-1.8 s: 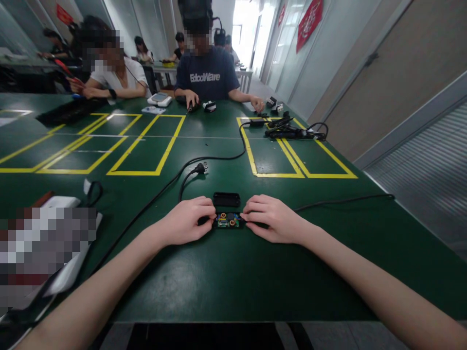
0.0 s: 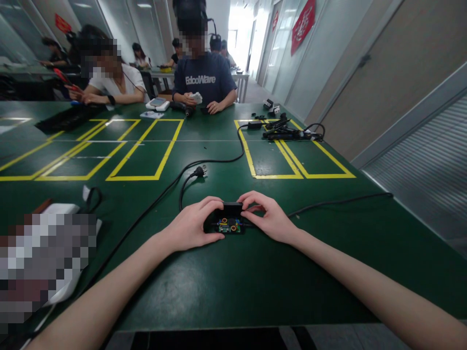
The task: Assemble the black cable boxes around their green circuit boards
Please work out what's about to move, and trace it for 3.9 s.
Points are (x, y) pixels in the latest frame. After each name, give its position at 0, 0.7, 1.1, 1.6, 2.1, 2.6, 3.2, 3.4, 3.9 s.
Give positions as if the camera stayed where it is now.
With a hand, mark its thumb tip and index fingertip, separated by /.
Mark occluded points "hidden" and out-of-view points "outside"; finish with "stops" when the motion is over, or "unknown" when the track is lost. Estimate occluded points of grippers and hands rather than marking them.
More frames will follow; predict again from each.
black cable box bottom shell: (229, 230) (229, 230) (232, 231) (236, 236) (233, 238) (233, 241) (236, 230) stops
black cable box top shell: (230, 210) (229, 221) (232, 223) (235, 229) (232, 232) (233, 235) (236, 224) (234, 222) (232, 221)
left hand: (219, 237)/(224, 212) (220, 235)/(228, 213) (221, 235)/(228, 221) (225, 239)/(229, 227) (232, 245)/(225, 238) (234, 248)/(225, 239) (235, 234)/(232, 217) (236, 234)/(233, 214) (234, 229)/(230, 221)
right hand: (241, 213)/(243, 212) (242, 230)/(239, 222) (239, 235)/(233, 221) (236, 241)/(230, 226) (234, 242)/(236, 235) (234, 246)/(238, 237) (236, 234)/(231, 221) (239, 232)/(231, 221) (238, 236)/(233, 221)

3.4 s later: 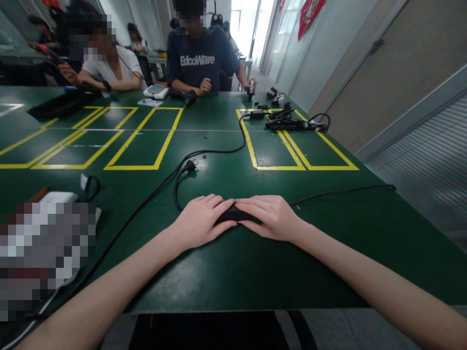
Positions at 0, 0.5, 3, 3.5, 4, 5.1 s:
black cable box bottom shell: (234, 218) (234, 219) hidden hidden (335, 171) hidden
black cable box top shell: (234, 212) (233, 211) hidden hidden (332, 163) hidden
left hand: (237, 224)/(234, 204) (234, 218)/(230, 210) (228, 220)/(237, 211) (228, 220)/(237, 213) (229, 221)/(238, 213) (228, 221)/(234, 218)

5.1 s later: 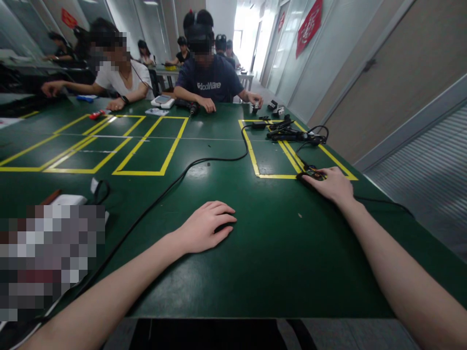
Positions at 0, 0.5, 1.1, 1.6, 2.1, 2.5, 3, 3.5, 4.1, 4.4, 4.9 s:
green circuit board with black cables: hidden (259, 207) (246, 223) (240, 216) (234, 218) (234, 217) (233, 216) (234, 214) (235, 213) (236, 212) (234, 230)
black cable box bottom shell: hidden (258, 219) (250, 248) (250, 248) (239, 235) (238, 234) stops
black cable box top shell: hidden (246, 203) (237, 217) (235, 198) stops
left hand: (231, 228)/(237, 224) (233, 227)/(242, 216) (240, 244)/(238, 225) (235, 234)/(235, 208) (226, 224)/(227, 214) (224, 222)/(231, 205) (223, 225)/(232, 210) (224, 227)/(232, 209) (226, 219)/(230, 200) (219, 211)/(219, 211) (215, 229)/(218, 231)

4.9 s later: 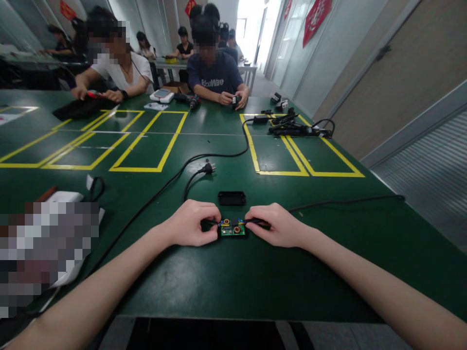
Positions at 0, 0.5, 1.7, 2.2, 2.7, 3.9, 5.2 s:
black cable box top shell: (232, 198) (232, 198) (232, 198) (232, 198) (232, 203) (236, 205) (236, 208)
left hand: (213, 227)/(216, 229) (215, 219)/(218, 222) (222, 222)/(221, 223) (228, 232)/(230, 204) (227, 230)/(230, 212) (227, 230)/(231, 214) (225, 229)/(238, 195)
right hand: (246, 225)/(247, 227) (246, 219)/(244, 219) (246, 226)/(250, 225) (245, 204)/(238, 193) (246, 208)/(239, 198) (247, 210)/(242, 201) (248, 216)/(248, 209)

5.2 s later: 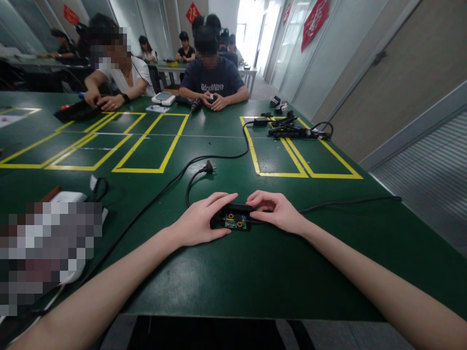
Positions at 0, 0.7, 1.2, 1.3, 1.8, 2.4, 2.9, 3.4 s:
black cable box top shell: (237, 209) (237, 218) (237, 217) (237, 217) (236, 220) (237, 221) (237, 222) (236, 215)
left hand: (226, 230)/(239, 196) (227, 231)/(238, 200) (231, 226)/(232, 213) (232, 225)/(232, 212) (233, 227)/(234, 217) (239, 233)/(231, 223) (239, 235)/(236, 220) (236, 223)/(234, 210)
right hand: (249, 216)/(249, 209) (251, 219)/(249, 218) (247, 233)/(238, 216) (246, 229)/(238, 215) (244, 226)/(238, 219) (239, 232)/(241, 222) (241, 233)/(240, 220) (250, 221)/(235, 214)

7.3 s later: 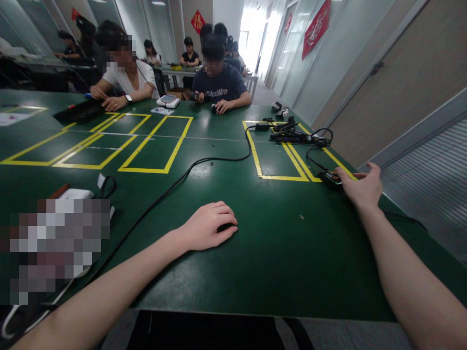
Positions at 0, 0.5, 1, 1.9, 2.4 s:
green circuit board with black cables: (333, 177) (322, 178) (311, 179) (249, 228) (244, 226)
black cable box bottom shell: (336, 181) (324, 182) (312, 183) (247, 250) (247, 250)
black cable box top shell: (327, 178) (313, 178) (299, 179) (241, 217) (240, 204)
left hand: (237, 228)/(236, 230) (236, 229)/(236, 230) (237, 229)/(237, 230) (239, 243)/(243, 218) (239, 243)/(243, 212)

